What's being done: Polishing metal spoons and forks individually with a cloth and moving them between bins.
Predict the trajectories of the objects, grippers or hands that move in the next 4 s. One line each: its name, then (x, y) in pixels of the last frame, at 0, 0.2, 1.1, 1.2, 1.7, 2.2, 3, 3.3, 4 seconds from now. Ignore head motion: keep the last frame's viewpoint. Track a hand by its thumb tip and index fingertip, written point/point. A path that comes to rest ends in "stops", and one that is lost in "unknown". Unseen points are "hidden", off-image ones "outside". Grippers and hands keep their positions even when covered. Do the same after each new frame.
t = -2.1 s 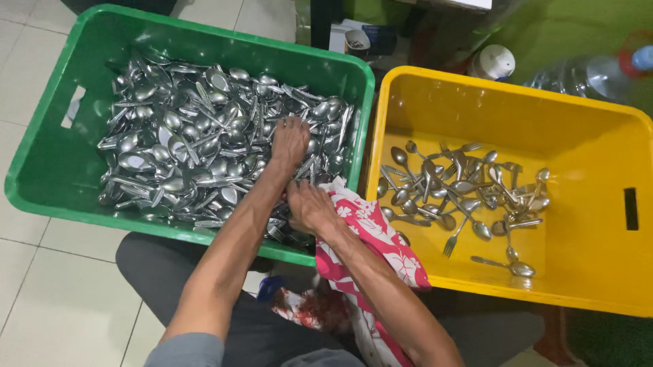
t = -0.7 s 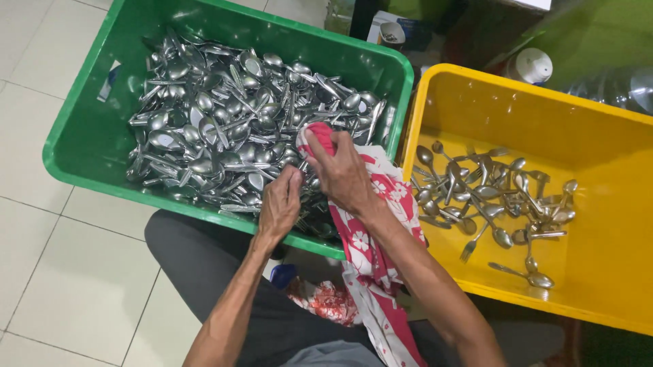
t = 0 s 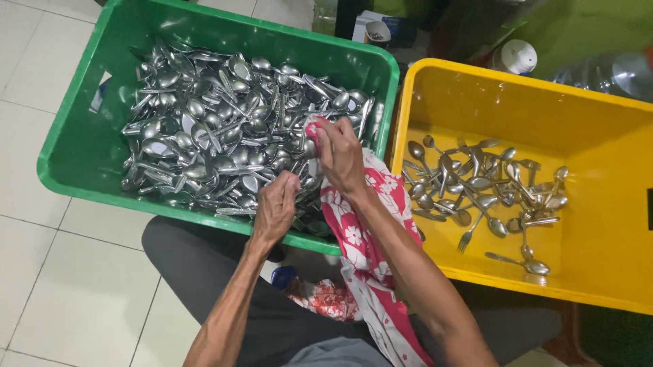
metal spoon: (304, 166) (289, 158) (301, 162) (298, 161) (300, 151) (307, 149) (334, 168) (341, 167) (368, 107)
left hand: (294, 179)/(298, 193) (287, 174)/(294, 186) (295, 177)/(296, 198) (290, 175)/(293, 195) (297, 170)/(304, 193) (326, 162)/(329, 157) (322, 182)/(329, 199) (322, 185)/(334, 201) (306, 187)/(307, 197)
right hand: (317, 132)/(311, 122) (344, 125)/(342, 120) (320, 125)/(323, 128) (348, 123)/(344, 124) (308, 163)/(309, 147) (306, 160)/(304, 163) (329, 134)/(332, 154) (347, 127)/(343, 142) (401, 128)/(404, 126)

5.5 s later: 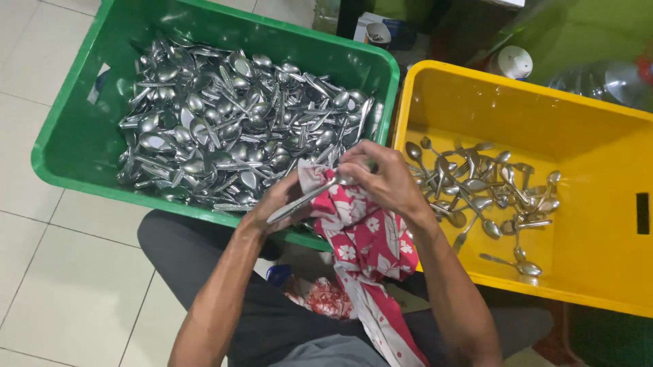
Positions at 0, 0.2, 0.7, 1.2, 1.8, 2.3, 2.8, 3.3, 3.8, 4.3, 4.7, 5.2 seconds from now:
pink and white floral cloth: (362, 240) (356, 239) (351, 241) (351, 244) (353, 245) (362, 255) (363, 226) (359, 249) stops
metal spoon: (311, 197) (322, 159) (321, 149) (304, 170) (296, 161) (338, 155) (407, 181) hidden hidden hidden hidden hidden
metal spoon: hidden hidden hidden hidden hidden hidden hidden hidden (305, 130) (289, 176) (243, 181) (283, 150)
left hand: (310, 178)/(324, 171) (315, 198)/(326, 181) (303, 170)/(308, 162) (292, 180)/(310, 194) (294, 184)/(302, 182) (320, 175)/(331, 170) (415, 209)/(410, 212) (314, 135)/(307, 130) (311, 138)/(305, 133) (296, 176)/(297, 176) (239, 185)/(239, 186) (281, 154)/(283, 159)
right hand: (337, 171)/(338, 163) (322, 154)/(326, 137) (335, 190)/(332, 181) (340, 172)/(343, 163) (338, 150)/(341, 137) (323, 188)/(318, 184) (313, 194)/(314, 184) (310, 196)/(311, 185) (308, 183)/(309, 181) (308, 165)/(305, 154) (328, 151)/(327, 150) (302, 168)/(297, 169)

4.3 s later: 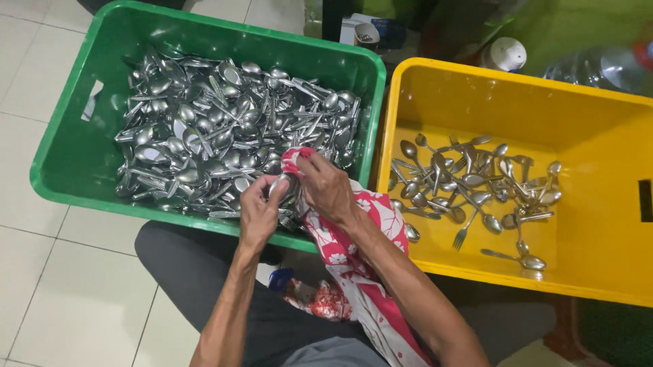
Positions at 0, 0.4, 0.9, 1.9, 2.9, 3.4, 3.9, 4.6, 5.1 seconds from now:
pink and white floral cloth: (352, 255) (350, 251) (348, 252) (353, 251) (344, 243) (351, 252) (349, 253) (343, 240) (346, 248)
metal spoon: (280, 183) (233, 191) (269, 159) (307, 117) (267, 134) (303, 172) (290, 161) (304, 175) (284, 166)
left hand: (286, 183)/(288, 183) (228, 196)/(229, 197) (267, 163)/(269, 167) (337, 205)/(334, 205) (264, 144)/(279, 141) (296, 186)/(308, 185) (283, 182)/(292, 189) (302, 185)/(297, 179) (281, 185)/(293, 177)
right hand: (299, 171)/(295, 161) (318, 156)/(318, 155) (290, 175)/(285, 177) (328, 145)/(326, 160) (331, 146)/(327, 146) (319, 139)/(313, 141) (292, 167)/(297, 161) (304, 161)/(304, 142) (333, 143)/(324, 147)

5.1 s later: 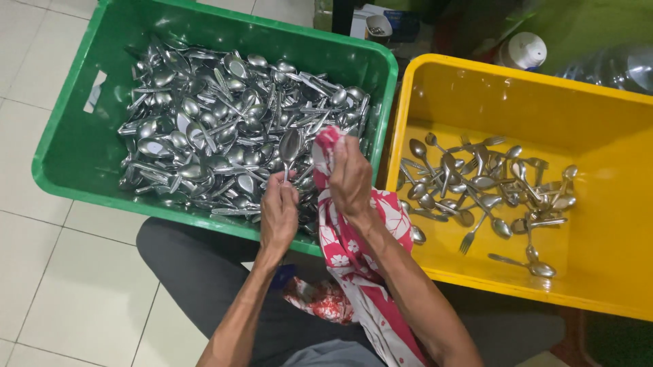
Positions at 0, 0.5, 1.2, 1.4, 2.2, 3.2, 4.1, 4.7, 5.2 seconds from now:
metal spoon: (287, 165) (300, 151) (285, 163) (300, 154) (269, 120) (303, 185) (295, 163) (298, 152) (287, 142)
left hand: (283, 184)/(296, 176) (298, 171)/(293, 160) (267, 131)/(293, 142) (290, 128)/(308, 142) (270, 131)/(287, 128) (295, 197)/(304, 198) (281, 139)/(300, 135) (287, 128)/(303, 141) (294, 147)/(311, 154)
right hand: (338, 142)/(329, 147) (326, 149)/(316, 148) (309, 166)/(310, 176) (300, 175)/(307, 191) (306, 175)/(299, 185) (303, 153)/(300, 148) (325, 149)/(317, 144) (303, 173)/(292, 170) (306, 173)/(299, 178)

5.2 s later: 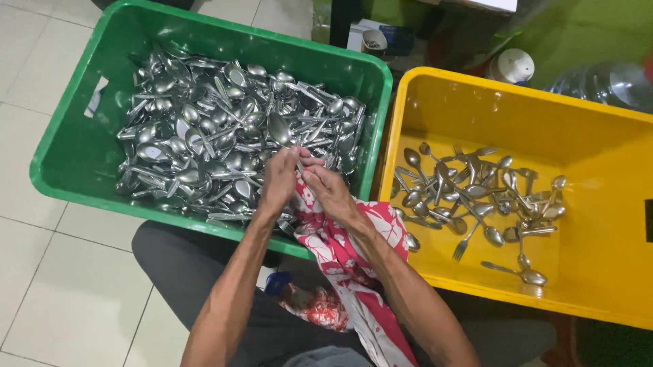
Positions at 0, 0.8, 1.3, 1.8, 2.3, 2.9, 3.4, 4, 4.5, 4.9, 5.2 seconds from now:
pink and white floral cloth: (343, 260) (356, 261) (441, 258) (385, 255) (388, 260) (403, 263) (392, 249) (388, 251) (387, 251) (366, 244) (367, 250)
metal spoon: (289, 148) (334, 189) (320, 187) (305, 187) (298, 192) (396, 170) (425, 235) stops
metal spoon: hidden hidden hidden hidden hidden hidden hidden (275, 125) (233, 149) (271, 160) (286, 171)
left hand: (296, 151)/(312, 159) (343, 219)/(349, 212) (315, 206)/(331, 196) (304, 201)/(314, 205) (296, 208)/(301, 198) (388, 183)/(392, 180) (301, 143)/(292, 144) (281, 143)/(279, 150) (241, 166)/(238, 164) (264, 185)/(274, 184) (275, 186)/(287, 196)
right hand: (307, 177)/(300, 182) (355, 231)/(357, 183) (478, 184)/(511, 148) (309, 177)/(315, 172) (309, 180)/(308, 177) (316, 200)/(323, 193) (311, 199)/(312, 189) (307, 213)/(310, 192) (306, 197)/(306, 185) (371, 123)/(360, 123) (306, 153)/(305, 144)

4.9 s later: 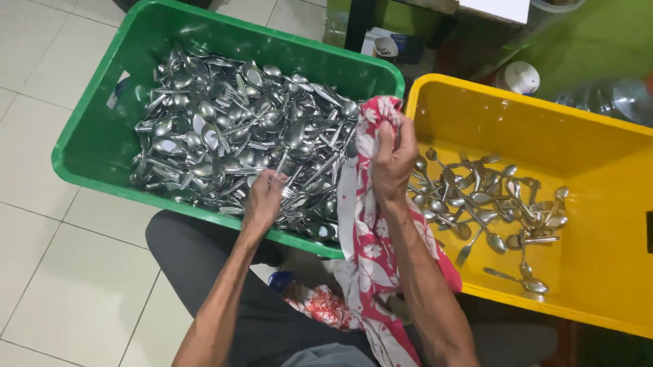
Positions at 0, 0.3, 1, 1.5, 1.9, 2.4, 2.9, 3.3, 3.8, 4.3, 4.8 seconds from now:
pink and white floral cloth: (377, 240) (376, 248) (375, 253) (373, 247) (372, 247) (374, 253) (376, 256) (370, 250) (381, 254) (372, 250) (369, 249)
metal spoon: (285, 156) (299, 167) (304, 169) (295, 158) (292, 158) (305, 168) (310, 174) (318, 174) (333, 173) (311, 198) (313, 149)
left hand: (277, 180)/(286, 179) (288, 181)/(298, 192) (295, 182)/(301, 196) (282, 177)/(295, 188) (285, 177)/(293, 184) (294, 181)/(299, 194) (303, 190)/(300, 193) (308, 190)/(305, 192) (354, 212)/(352, 217) (318, 129)/(338, 133) (307, 120)/(322, 137)
right hand: (388, 121)/(376, 122) (320, 150)/(319, 142) (326, 147)/(327, 142) (351, 133)/(350, 126) (338, 139)/(335, 132) (323, 145)/(319, 144) (320, 147)/(319, 142) (327, 152)/(329, 152) (341, 132)/(340, 146) (308, 155)/(315, 165) (316, 159)/(320, 168)

